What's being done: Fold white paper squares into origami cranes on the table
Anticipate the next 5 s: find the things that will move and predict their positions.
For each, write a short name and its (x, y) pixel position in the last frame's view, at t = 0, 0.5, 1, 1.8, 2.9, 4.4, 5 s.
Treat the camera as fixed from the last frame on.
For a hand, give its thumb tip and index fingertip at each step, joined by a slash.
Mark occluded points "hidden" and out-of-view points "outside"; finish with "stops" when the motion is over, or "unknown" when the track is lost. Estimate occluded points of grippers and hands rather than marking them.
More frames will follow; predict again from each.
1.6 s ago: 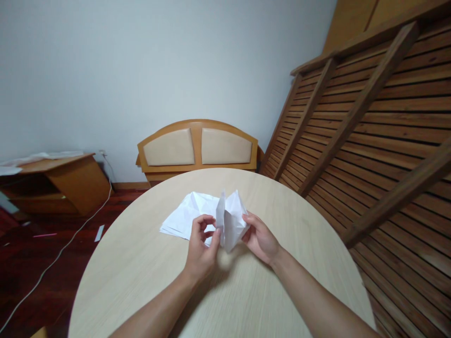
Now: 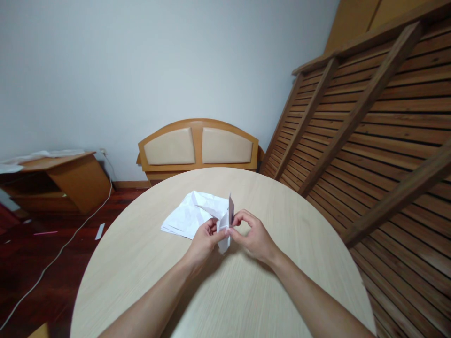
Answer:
left hand: (232, 229)/(225, 225) (227, 224)/(219, 220) (227, 224)/(219, 219) (226, 223)/(225, 214) (226, 225)/(226, 216) (227, 231)/(214, 215) (217, 223)/(215, 223)
right hand: (229, 229)/(233, 228) (228, 224)/(231, 220) (226, 222)/(228, 222) (235, 225)/(237, 214) (246, 217)/(244, 217) (229, 230)/(224, 221) (237, 223)/(232, 220)

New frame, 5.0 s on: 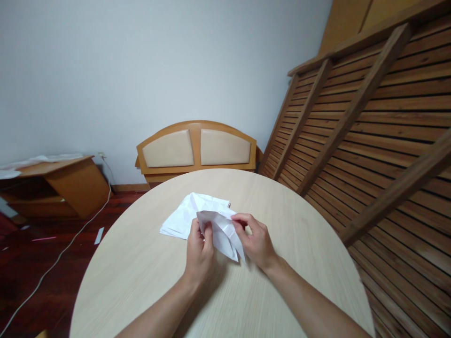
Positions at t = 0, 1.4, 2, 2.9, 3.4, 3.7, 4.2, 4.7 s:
white paper square: (222, 233) (220, 226) (225, 221) (228, 205) (212, 213) (213, 206) (213, 209) (220, 208)
left hand: (214, 224)/(212, 224) (198, 213)/(202, 213) (239, 239)/(234, 234) (209, 217)/(206, 217) (217, 224)/(209, 212) (211, 220)/(208, 216) (212, 221)/(212, 220) (216, 221)/(212, 221)
right hand: (234, 223)/(229, 221) (261, 212)/(266, 203) (247, 212)/(253, 208) (236, 214)/(236, 211) (232, 230)/(227, 205) (225, 225)/(219, 214) (229, 220)/(227, 206) (236, 214)/(243, 201)

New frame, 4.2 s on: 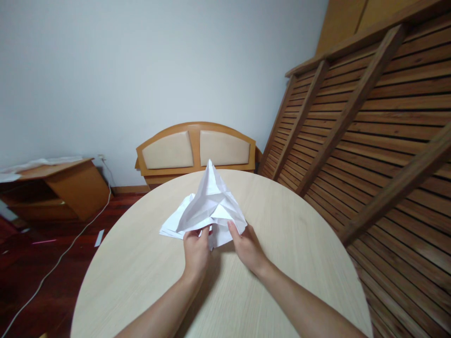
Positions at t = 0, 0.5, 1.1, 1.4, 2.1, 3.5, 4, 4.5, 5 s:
white paper square: (213, 209) (220, 209) (215, 205) (219, 206) (208, 210) (197, 219) (192, 220) (201, 217) (158, 209)
stack of white paper squares: (175, 220) (175, 220) (175, 220) (175, 220) (175, 220) (175, 220) (175, 220) (194, 215) (152, 208)
left hand: (211, 222)/(212, 221) (215, 222)/(212, 221) (222, 225)/(220, 225) (222, 226)/(219, 224) (190, 216)/(209, 212) (179, 212)/(174, 206) (195, 223)/(190, 212) (190, 216)/(181, 206) (152, 211)/(146, 213)
right hand: (229, 221)/(227, 207) (235, 215)/(242, 202) (227, 222)/(224, 220) (228, 225)/(221, 220) (230, 229)/(222, 228) (216, 210)/(220, 210) (205, 207)/(208, 199) (206, 227)/(224, 214) (166, 219)/(177, 206)

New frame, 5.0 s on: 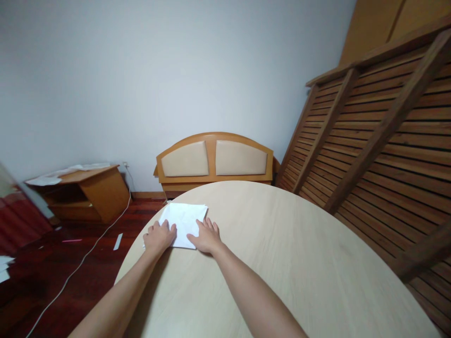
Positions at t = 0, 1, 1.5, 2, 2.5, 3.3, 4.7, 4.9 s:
white paper square: (182, 224) (174, 226) (174, 226) (174, 226) (174, 226) (180, 221) (263, 279) (262, 275)
stack of white paper squares: (182, 227) (183, 237) stops
left hand: (174, 224)/(168, 225) (252, 261)/(249, 241) (251, 263)/(249, 243) (250, 263)/(248, 243) (208, 234)/(203, 222) (198, 229)/(197, 230) (246, 260)/(244, 243) (245, 257)/(240, 239)
right hand: (188, 235)/(198, 220) (260, 253)/(259, 235) (257, 257)/(253, 238) (257, 257)/(253, 239) (258, 257)/(254, 240) (259, 256)/(255, 242) (250, 265)/(243, 244) (252, 263)/(251, 241)

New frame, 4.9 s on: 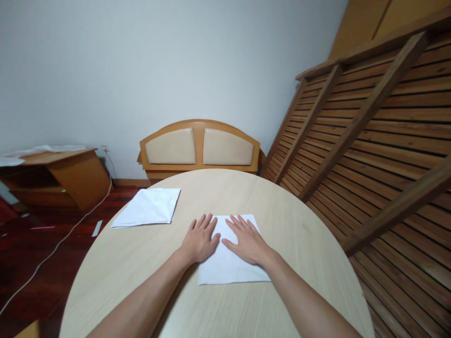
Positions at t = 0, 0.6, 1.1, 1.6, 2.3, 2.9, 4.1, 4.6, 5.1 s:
white paper square: (230, 248) (229, 237) (225, 235) (226, 233) (226, 231) (223, 227) (227, 220) (224, 222) (227, 232)
left hand: (218, 235)/(217, 220) (222, 238)/(223, 223) (217, 233)/(217, 215) (215, 234)/(214, 216) (220, 243)/(221, 223) (216, 245)/(216, 226) (210, 226)/(209, 221) (202, 223)/(196, 204) (221, 239)/(221, 222)
right hand: (224, 239)/(226, 221) (221, 237)/(221, 220) (220, 235)/(225, 217) (234, 227)/(238, 213) unknown

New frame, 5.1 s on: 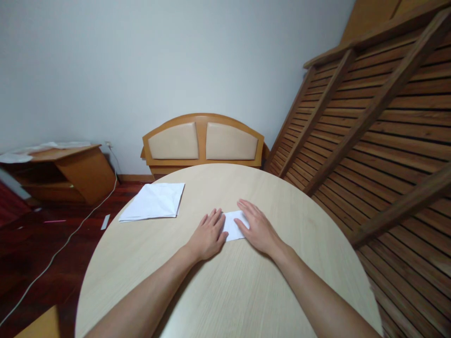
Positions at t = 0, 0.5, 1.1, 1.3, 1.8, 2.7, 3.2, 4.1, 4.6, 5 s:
white paper square: (232, 225) (234, 225) (231, 226) (230, 226) (231, 222) (229, 221) (230, 218) (229, 213) (229, 220) (232, 224)
left hand: (226, 232)/(225, 216) (224, 232)/(220, 216) (220, 229)/(215, 214) (215, 224)/(211, 209) (227, 235)/(228, 221) (220, 243)/(224, 224) (225, 237)/(224, 216) (219, 219)/(218, 212) (224, 230)/(224, 213) (227, 235)/(226, 217)
right hand: (236, 220)/(235, 203) (244, 219)/(250, 207) (238, 224)/(242, 210) (240, 223)/(246, 209) (235, 232)/(235, 215) (236, 230)/(230, 221) (230, 238)/(226, 223) (238, 217)/(235, 216) (233, 224)/(231, 205) (236, 224)/(238, 210)

